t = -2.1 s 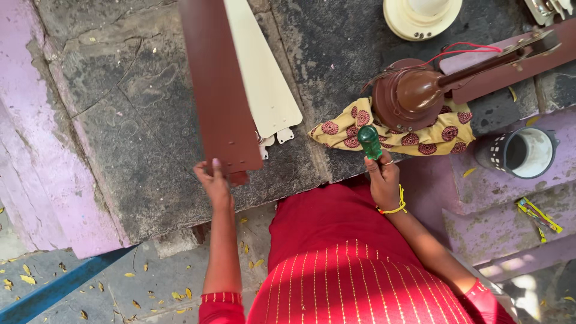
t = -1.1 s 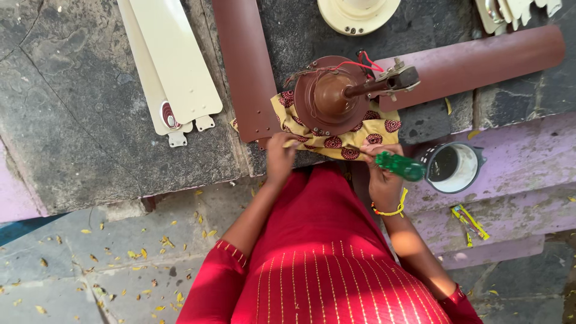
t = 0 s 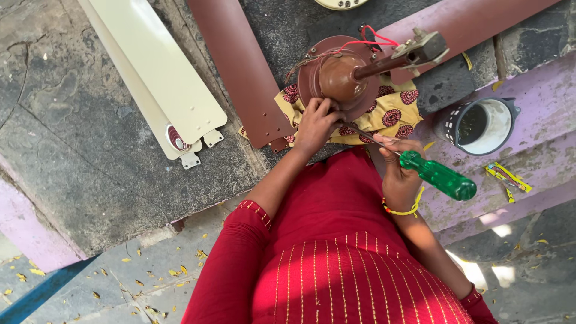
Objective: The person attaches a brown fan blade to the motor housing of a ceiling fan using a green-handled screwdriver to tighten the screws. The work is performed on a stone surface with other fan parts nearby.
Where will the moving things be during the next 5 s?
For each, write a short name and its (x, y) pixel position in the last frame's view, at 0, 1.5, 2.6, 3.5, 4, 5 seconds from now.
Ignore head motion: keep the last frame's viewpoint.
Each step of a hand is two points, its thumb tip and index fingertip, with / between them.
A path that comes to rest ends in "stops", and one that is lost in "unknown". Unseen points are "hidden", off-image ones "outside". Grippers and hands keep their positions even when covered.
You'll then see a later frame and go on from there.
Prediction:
green-handled screwdriver: (408, 159) (436, 162) (444, 173) (438, 190) (445, 166) (430, 153)
brown ceiling fan motor with downrod and one blade: (339, 78) (354, 70) (351, 82) (352, 84) (349, 83) (347, 85)
left hand: (340, 127)/(343, 117) (348, 123)/(347, 89) (360, 110)/(314, 82) (359, 113)/(313, 84) (356, 111)/(310, 83) (354, 114)/(309, 87)
right hand: (382, 147)/(386, 145) (409, 148)/(414, 146) (418, 152)/(427, 155) (411, 169)/(413, 172) (409, 150)/(411, 150) (411, 133)/(403, 150)

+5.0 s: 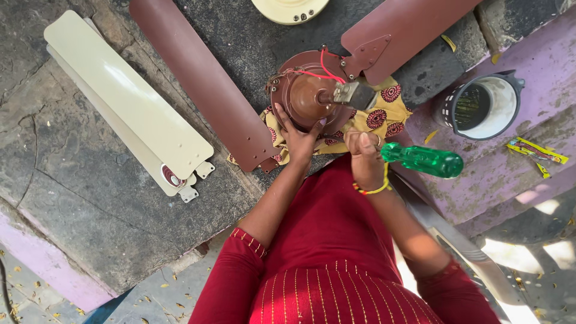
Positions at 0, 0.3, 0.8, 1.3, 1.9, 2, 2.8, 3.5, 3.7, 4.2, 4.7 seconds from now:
green-handled screwdriver: (388, 152) (361, 145) (427, 145) (390, 160) (376, 167) (376, 172) (375, 177) (379, 175) (376, 177) (355, 178) (376, 188)
left hand: (324, 120)/(274, 104) (322, 120)/(272, 105) (313, 132)/(293, 118) (316, 123)/(298, 113) (327, 139)/(329, 125) (327, 141)/(330, 130) (327, 143)/(326, 132) (326, 144)/(326, 132) (326, 144)/(326, 132) (326, 142)/(326, 135) (323, 144)/(325, 129)
right hand: (361, 136)/(363, 153) (330, 141)/(348, 144) (414, 147)/(405, 140) (387, 181)/(382, 152) (405, 199)/(368, 160) (406, 204)/(368, 165) (405, 208)/(365, 171) (409, 204)/(369, 169) (406, 207)/(367, 170) (372, 210)/(361, 172) (429, 235)/(383, 197)

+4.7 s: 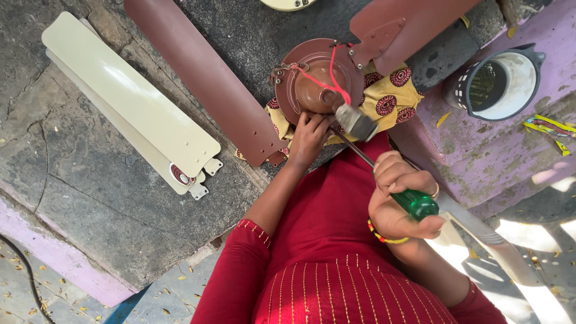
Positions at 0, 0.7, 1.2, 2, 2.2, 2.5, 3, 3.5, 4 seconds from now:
green-handled screwdriver: (390, 180) (386, 159) (355, 172) (421, 152) (394, 149) (361, 149) (368, 139) (457, 120) (455, 152)
brown ceiling fan motor with downrod and one blade: (320, 85) (312, 82) (300, 74) (305, 74) (308, 77) (307, 76) (303, 76) (300, 73) (299, 75)
left hand: (330, 133)/(332, 117) (324, 133)/(331, 108) (325, 111)/(319, 100) (329, 120)/(322, 104) (329, 122)/(323, 107) (322, 119)/(327, 106) (329, 121)/(327, 98) (331, 114)/(326, 91) (331, 117)/(325, 92)
right hand: (446, 228)/(396, 188) (477, 196)/(421, 174) (406, 249)/(383, 203) (542, 205)/(467, 165) (517, 205)/(437, 173) (436, 178)/(380, 169) (334, 128)/(346, 123) (361, 116)/(371, 113) (361, 125)/(375, 123)

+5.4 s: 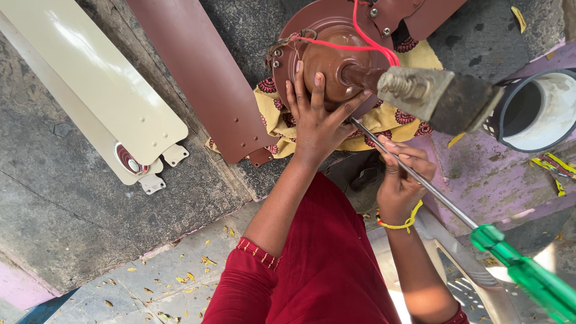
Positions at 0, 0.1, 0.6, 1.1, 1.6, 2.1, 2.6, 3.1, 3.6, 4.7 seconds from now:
green-handled screwdriver: (482, 235) (467, 241) (496, 219) (479, 236) (530, 191) (524, 193) (538, 127) (511, 103) (377, 167) (464, 182)
left hand: (354, 121)/(367, 94) (355, 119)/(367, 94) (355, 118)/(367, 93) (353, 117)/(365, 93) (357, 121)/(363, 100) (357, 125)/(360, 103) (358, 123)/(360, 108) (356, 117)/(363, 98) (352, 127)/(357, 102) (460, 197)/(453, 177)
right hand: (385, 153)/(403, 155) (382, 155)/(396, 158) (391, 147)/(403, 148) (388, 160)/(401, 162) (403, 143)/(397, 135) (392, 145)/(412, 119) (406, 131)/(398, 118) (393, 109)/(381, 114) (368, 151)/(366, 143) (370, 133)/(376, 129)

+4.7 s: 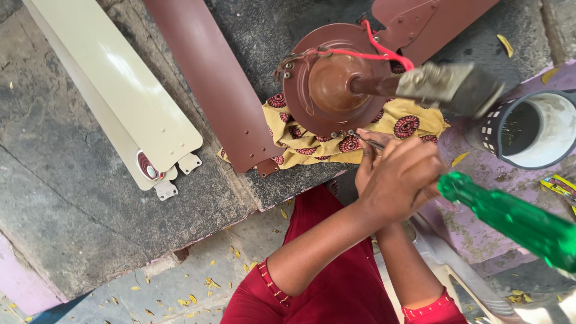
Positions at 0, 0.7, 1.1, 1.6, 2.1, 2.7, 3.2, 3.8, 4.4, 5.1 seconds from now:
green-handled screwdriver: (448, 184) (484, 252) (504, 245) (502, 233) (495, 230) (532, 208) (520, 196) (505, 126) (366, 162) (440, 188)
left hand: (445, 198)/(437, 179) (348, 152)/(325, 124) (293, 96)/(276, 80) (294, 96)/(277, 78) (302, 112)/(281, 100) (332, 136)/(331, 125) (323, 123)/(329, 112) (346, 146)/(356, 121) (369, 160)/(382, 147) (408, 180)/(406, 166)
right hand: (362, 141)/(367, 137) (366, 151)/(368, 150) (371, 165)/(375, 163) (367, 150)/(371, 147) (368, 149)/(371, 146) (370, 145)/(376, 144) (363, 141)/(366, 140) (365, 137)/(364, 134) (376, 165)/(370, 151) (373, 131)/(368, 130)

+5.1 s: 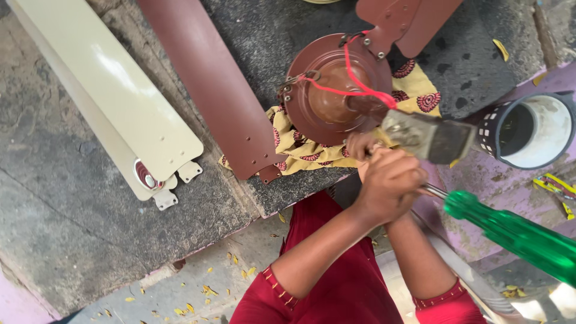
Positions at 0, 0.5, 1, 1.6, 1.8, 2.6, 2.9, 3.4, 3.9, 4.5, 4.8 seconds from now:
green-handled screwdriver: (455, 202) (450, 203) (485, 239) (461, 258) (449, 241) (440, 229) (416, 231) (453, 239) (452, 215) (537, 272) (494, 301)
left hand: (422, 194)/(421, 182) (425, 185)/(412, 181) (442, 202)/(433, 207) (431, 209)/(422, 217) (419, 204)/(408, 206) (416, 202)/(402, 193) (417, 204)/(394, 192) (425, 204)/(417, 200) (420, 187)/(419, 182) (344, 166)/(351, 146) (341, 154)/(351, 140)
right hand: (384, 143)/(379, 143) (358, 152)/(363, 150) (369, 154)/(377, 156) (365, 165)/(368, 164) (360, 158)/(362, 159) (354, 156)/(357, 168) (343, 169)/(353, 163) (363, 140)/(366, 144) (346, 158)/(352, 147) (418, 189)/(426, 190) (409, 196)/(420, 196)

